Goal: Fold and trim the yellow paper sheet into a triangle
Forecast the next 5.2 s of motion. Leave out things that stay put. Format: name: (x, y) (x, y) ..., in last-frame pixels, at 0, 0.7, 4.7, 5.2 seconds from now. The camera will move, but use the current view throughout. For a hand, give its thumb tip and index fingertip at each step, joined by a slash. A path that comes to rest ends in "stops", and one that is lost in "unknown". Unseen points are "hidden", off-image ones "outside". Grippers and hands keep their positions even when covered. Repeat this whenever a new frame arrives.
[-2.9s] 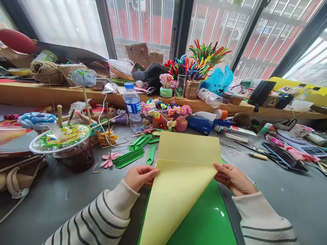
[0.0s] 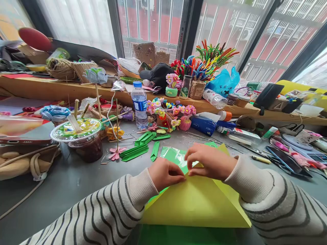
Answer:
yellow paper sheet: (197, 199) (215, 180) (221, 188) (223, 179)
left hand: (186, 179)/(185, 181) (170, 181)/(169, 179) (159, 164)/(158, 166) (170, 127)/(172, 128)
right hand: (190, 173)/(191, 172) (204, 157)/(207, 162) unknown

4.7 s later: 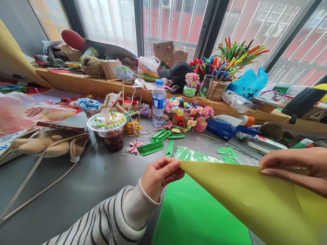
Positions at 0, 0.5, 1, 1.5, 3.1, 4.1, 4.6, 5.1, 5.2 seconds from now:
yellow paper sheet: (253, 197) (256, 188) (214, 206) (192, 207) (228, 180) (224, 187) (221, 196) stops
left hand: (182, 162)/(179, 164) (196, 126)/(197, 127) (210, 138)/(206, 140) (207, 177)/(204, 165) (250, 195)/(240, 198) (237, 182)/(236, 184) (236, 180)/(234, 185) stops

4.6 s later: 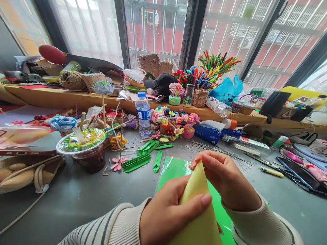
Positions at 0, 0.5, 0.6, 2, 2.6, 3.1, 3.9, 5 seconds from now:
right hand: (200, 155)/(198, 165) (200, 156)/(194, 163) (199, 156)/(195, 164) (203, 156)/(205, 171) (200, 160)/(204, 171) (202, 157)/(207, 172) (199, 158)/(208, 173) (204, 151)/(200, 162)

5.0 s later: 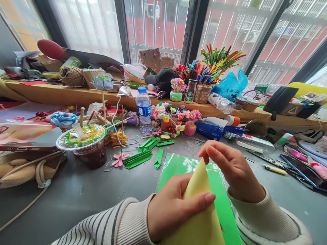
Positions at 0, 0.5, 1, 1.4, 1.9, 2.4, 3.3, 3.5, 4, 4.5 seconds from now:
yellow paper sheet: (200, 218) (193, 215) (178, 213) (179, 211) (180, 212) (180, 214) (178, 215) (178, 213) (179, 214) (178, 218)
left hand: (217, 196)/(214, 199) (210, 184)/(204, 188) (190, 160)/(186, 167) (192, 160)/(186, 165) (192, 161)/(187, 165) (191, 162)/(188, 167) stops
right hand: (207, 148)/(202, 160) (198, 152)/(199, 161) (199, 193)/(202, 205) (199, 199)/(204, 209) (199, 200)/(204, 210) (198, 201)/(204, 209) (198, 200)/(201, 213) (198, 199)/(202, 212) (200, 199)/(202, 213) (199, 198)/(200, 211)

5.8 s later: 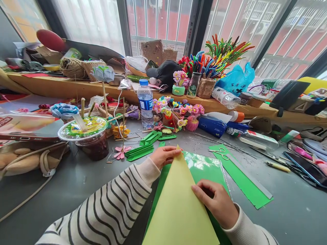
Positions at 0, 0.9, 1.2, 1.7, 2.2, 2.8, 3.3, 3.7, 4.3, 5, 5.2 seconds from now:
yellow paper sheet: (180, 208) (181, 207) (183, 209) (185, 209) (185, 214) (185, 215) (180, 213) (178, 211) stops
left hand: (182, 150)/(182, 150) (186, 158)/(186, 159) (189, 166)/(186, 169) (192, 170)/(191, 170) (189, 187)/(190, 169) (192, 185)/(190, 168) (187, 180)/(186, 165) (184, 177)/(183, 163) stops
right hand: (194, 186)/(199, 200) (195, 184)/(199, 195) (197, 182)/(199, 192) (198, 177)/(201, 187) (200, 171)/(201, 182) (201, 171)/(202, 182) (198, 185)/(205, 195) (198, 188)/(205, 198) stops

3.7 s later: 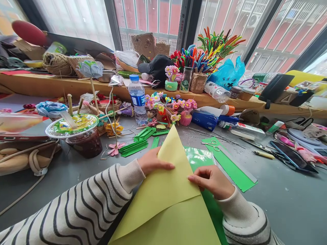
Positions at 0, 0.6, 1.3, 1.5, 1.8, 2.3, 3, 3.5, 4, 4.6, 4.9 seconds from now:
yellow paper sheet: (170, 199) (170, 199) (169, 198) (169, 198) (173, 199) (189, 202) (193, 203) (192, 202) (191, 202) (187, 195) (187, 196)
left hand: (175, 168)/(175, 156) (175, 169)/(175, 156) (175, 169)/(175, 158) (175, 169)/(175, 158) (180, 169)/(176, 155) (181, 227)/(189, 190) outside/(191, 202) (187, 235)/(191, 204) (180, 223)/(190, 204) (180, 219)/(188, 205) (181, 219)/(189, 206)
right hand: (188, 177)/(195, 185) (189, 176)/(192, 186) (188, 177)/(193, 187) (189, 177)/(193, 185) (192, 181)/(199, 189) (202, 186)/(209, 195) (210, 186)/(215, 196) (210, 187)/(215, 195) (201, 186)/(195, 173) (179, 209)/(166, 178) unknown

